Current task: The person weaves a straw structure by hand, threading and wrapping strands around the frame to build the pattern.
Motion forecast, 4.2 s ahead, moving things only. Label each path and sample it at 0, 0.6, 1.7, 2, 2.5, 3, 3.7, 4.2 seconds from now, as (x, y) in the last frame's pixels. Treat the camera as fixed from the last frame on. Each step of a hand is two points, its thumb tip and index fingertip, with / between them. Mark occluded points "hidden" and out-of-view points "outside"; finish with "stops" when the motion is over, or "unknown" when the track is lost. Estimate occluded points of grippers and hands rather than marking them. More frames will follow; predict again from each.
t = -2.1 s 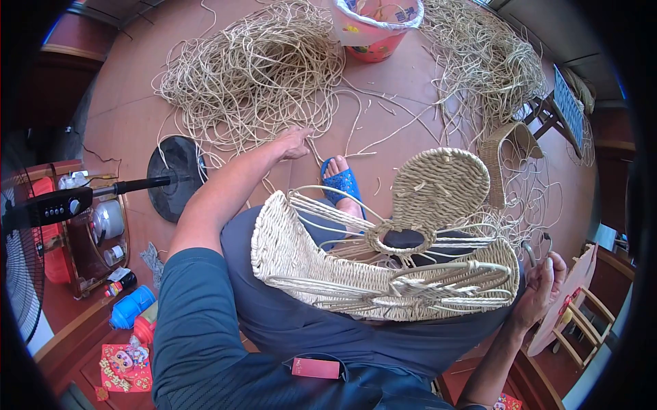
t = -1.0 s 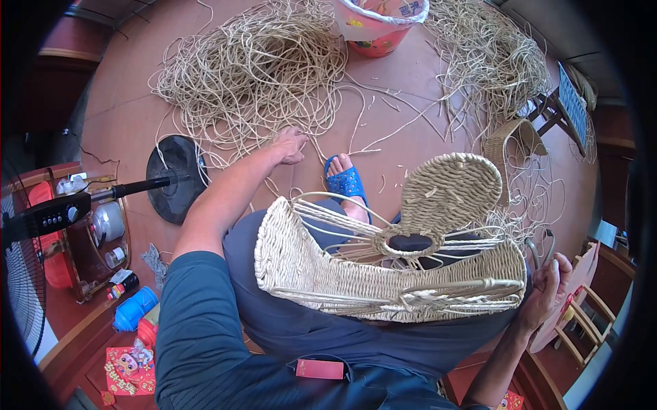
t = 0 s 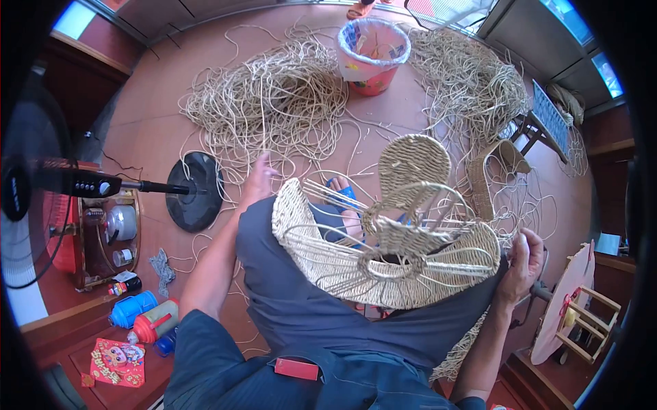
long straw strand: (265, 138) (437, 271) (421, 235) (403, 261) (456, 342) (439, 340) (438, 338) (409, 312)
left hand: (267, 172)/(267, 153) (440, 350)/(458, 340) (186, 188)/(182, 185) (128, 154)/(132, 158) (403, 333)/(396, 317) (396, 345)/(391, 337) (394, 333)/(387, 327) (382, 318)/(376, 310)
right hand: (523, 237)/(522, 230) (472, 333)/(444, 312) (571, 296)/(571, 290) (568, 313)/(567, 304) (559, 308)/(570, 287) (480, 338)/(483, 328) (494, 327)/(505, 311) (433, 320)/(436, 307)

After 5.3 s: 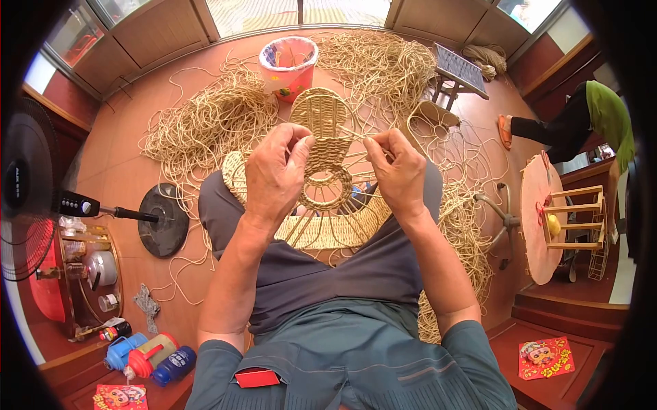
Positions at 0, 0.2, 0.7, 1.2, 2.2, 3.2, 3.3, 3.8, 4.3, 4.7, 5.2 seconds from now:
long straw strand: (344, 133) (345, 133) (348, 131) (347, 129) (320, 119) (318, 114) (314, 117) (314, 122) (309, 118) (310, 124) (324, 133)
left hand: (311, 139)/(307, 135) (318, 134)/(319, 116) (328, 129)/(325, 120) (325, 135)/(322, 131) (312, 113)/(311, 109) (313, 115)/(308, 92) (309, 116)/(308, 92) (309, 123)/(307, 101) (304, 126)/(307, 101) (304, 132)/(307, 106) (298, 131)/(298, 108)
right hand: (369, 141)/(373, 144) (363, 141)/(368, 145) (362, 140)/(365, 145) (362, 138)/(365, 133) (326, 128)/(332, 125) (327, 128)/(330, 125) (323, 127)/(328, 126) (322, 128)/(324, 126) (322, 129)/(319, 124) (324, 135)/(318, 130) (342, 146)/(338, 126)

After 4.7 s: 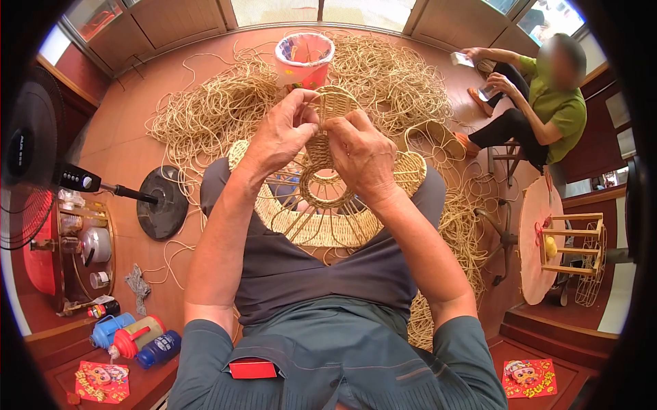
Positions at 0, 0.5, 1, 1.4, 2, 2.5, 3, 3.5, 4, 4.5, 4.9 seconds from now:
woven straw basket frame: (326, 182) (326, 182) (337, 181) (337, 181) (349, 189) (336, 184) (338, 181) (340, 181) (334, 180) stops
long straw strand: (321, 121) (334, 131) (360, 136) (362, 138) (380, 131) (370, 140) (359, 135) (361, 144) (271, 170) (263, 213) (301, 197)
left hand: (314, 128)/(319, 102) (309, 126)/(311, 103) (339, 136)/(343, 126) (342, 135)/(344, 129) (366, 134)/(357, 136) (366, 134)/(356, 136) (353, 135)/(357, 124) (360, 161)/(354, 155) (178, 235)/(171, 238) (170, 323)/(167, 326) (271, 225)/(263, 204)
right hand: (334, 133)/(328, 127) (351, 145)/(349, 126) (380, 149)/(380, 142) (386, 145)/(384, 141) (395, 136)/(396, 130) (372, 149)/(363, 130) (362, 132)/(368, 114) (357, 143)/(376, 122) (366, 133)/(373, 128) (365, 128)/(374, 127) (372, 125)/(378, 121)

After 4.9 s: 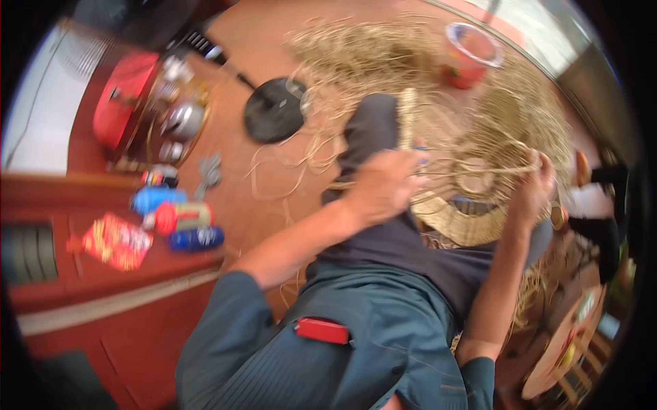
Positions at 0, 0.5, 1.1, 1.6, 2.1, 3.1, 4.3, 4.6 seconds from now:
woven straw basket frame: (474, 172) (470, 169) (475, 162) (472, 172) (480, 171) (487, 174) (491, 172) (492, 171)
long straw strand: (452, 172) (404, 170) (376, 221) (391, 213) (518, 203) (515, 145) (446, 202) (442, 202)
left hand: (421, 181)/(423, 158) (329, 174)/(328, 170) (297, 211)/(298, 193) (463, 243)/(457, 236) (519, 169)/(511, 177) (504, 139)/(491, 159) (530, 112)/(530, 115) (536, 122)/(539, 110)
right hand: (531, 149)/(535, 149) (533, 170)/(535, 168) (538, 165)/(543, 165) (533, 164)/(531, 158) (530, 158)/(529, 150) (531, 154)/(537, 152) (494, 172)/(520, 141) (494, 167)/(518, 139)

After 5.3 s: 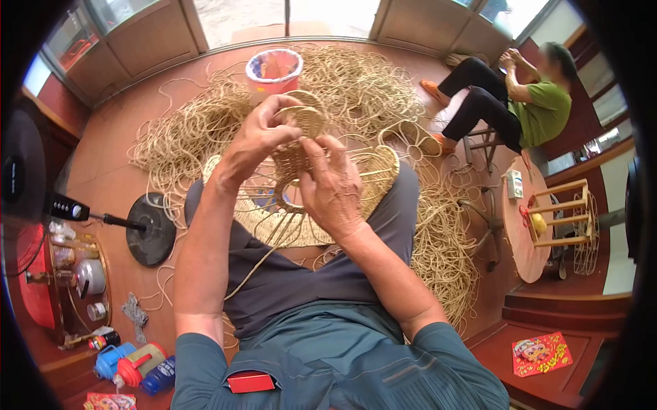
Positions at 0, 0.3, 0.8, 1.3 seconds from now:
long straw strand: (272, 244) (281, 240) (288, 234) (278, 221)
left hand: (300, 130)/(300, 107) (289, 128)/(280, 111) (289, 133)/(278, 130) (262, 145)/(254, 144)

